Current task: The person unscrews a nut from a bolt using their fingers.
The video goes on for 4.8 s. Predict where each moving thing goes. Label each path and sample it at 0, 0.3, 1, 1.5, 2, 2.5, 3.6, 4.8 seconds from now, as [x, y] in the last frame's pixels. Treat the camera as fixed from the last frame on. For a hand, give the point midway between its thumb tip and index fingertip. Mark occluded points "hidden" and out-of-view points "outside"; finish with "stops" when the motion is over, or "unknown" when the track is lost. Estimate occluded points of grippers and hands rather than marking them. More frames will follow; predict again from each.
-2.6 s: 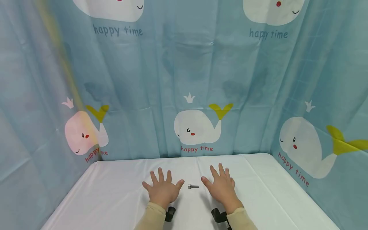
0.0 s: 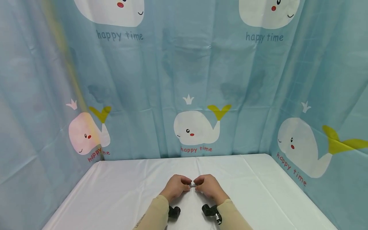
right hand: [191, 188] [192, 190] [192, 191] [194, 184] [194, 177] [188, 181] [187, 185] [188, 180]

